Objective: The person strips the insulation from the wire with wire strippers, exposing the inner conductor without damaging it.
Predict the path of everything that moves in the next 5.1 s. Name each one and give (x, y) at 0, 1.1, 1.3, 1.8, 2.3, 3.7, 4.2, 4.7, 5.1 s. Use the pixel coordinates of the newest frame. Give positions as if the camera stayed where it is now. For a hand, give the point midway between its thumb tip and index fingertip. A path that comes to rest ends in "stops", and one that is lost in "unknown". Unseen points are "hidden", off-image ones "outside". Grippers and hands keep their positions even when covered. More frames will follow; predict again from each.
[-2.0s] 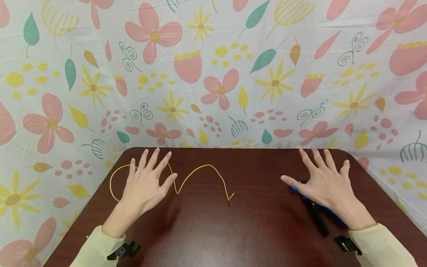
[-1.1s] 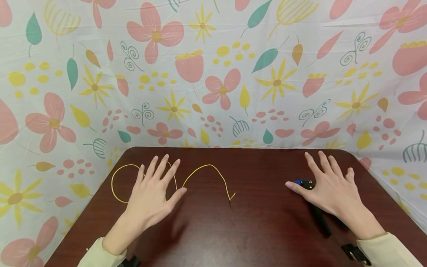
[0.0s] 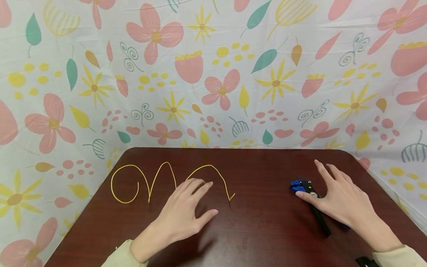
blue and black wire strippers: (312, 193) (312, 193) (312, 193) (312, 193) (312, 193) (298, 189) (297, 190) (295, 189) (294, 188)
left hand: (221, 197) (231, 196) (234, 196) (238, 197) (238, 198) stops
right hand: (314, 176) (324, 194) (327, 198) (329, 205) (329, 207) (312, 204) (313, 207) (311, 206) (310, 206)

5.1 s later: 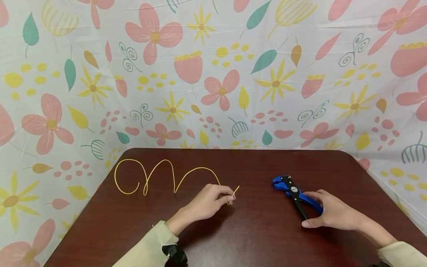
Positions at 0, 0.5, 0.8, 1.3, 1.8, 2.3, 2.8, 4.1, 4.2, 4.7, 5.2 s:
coiled yellow wire: (173, 175) (174, 173) (174, 171) (176, 169) (176, 169) (177, 168) (178, 166) (179, 161) (179, 161) (183, 158) (191, 158)
blue and black wire strippers: (294, 191) (294, 191) (294, 190) (290, 190) (287, 191) (283, 193) (278, 188) (261, 187) (259, 188) (257, 187) (254, 187)
left hand: (240, 200) (240, 198) (239, 198) (237, 197) (236, 195) (232, 190) (228, 188) (222, 184) stops
right hand: (310, 207) (310, 206) (310, 206) (308, 205) (302, 206) (297, 206) (289, 205) (266, 202) (265, 203) (263, 200) (262, 200)

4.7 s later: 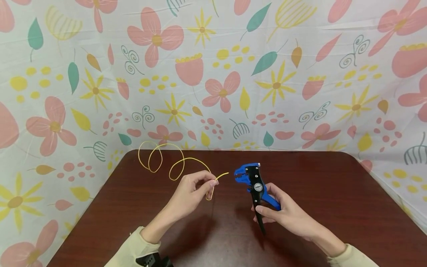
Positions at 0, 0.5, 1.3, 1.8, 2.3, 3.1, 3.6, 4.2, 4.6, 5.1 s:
coiled yellow wire: (184, 159) (192, 160) (190, 158) (193, 159) (195, 160) (197, 159) stops
right hand: (264, 201) (263, 201) (261, 192) (257, 203) (254, 206) (251, 207) stops

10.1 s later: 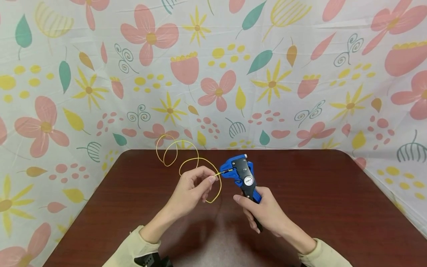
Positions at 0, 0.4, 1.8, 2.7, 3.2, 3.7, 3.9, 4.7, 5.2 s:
blue and black wire strippers: (249, 182) (248, 182) (252, 180) (260, 180) (260, 180) (259, 183) (257, 183) (255, 185) (253, 188)
right hand: (246, 202) (244, 200) (249, 198) (257, 195) (257, 194) (256, 196) (255, 195) (253, 198) (252, 200)

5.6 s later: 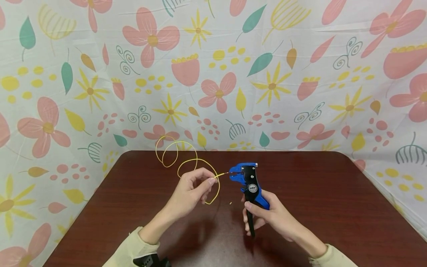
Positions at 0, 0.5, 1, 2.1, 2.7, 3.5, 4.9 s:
right hand: (251, 202) (249, 203) (246, 205) (243, 207) stops

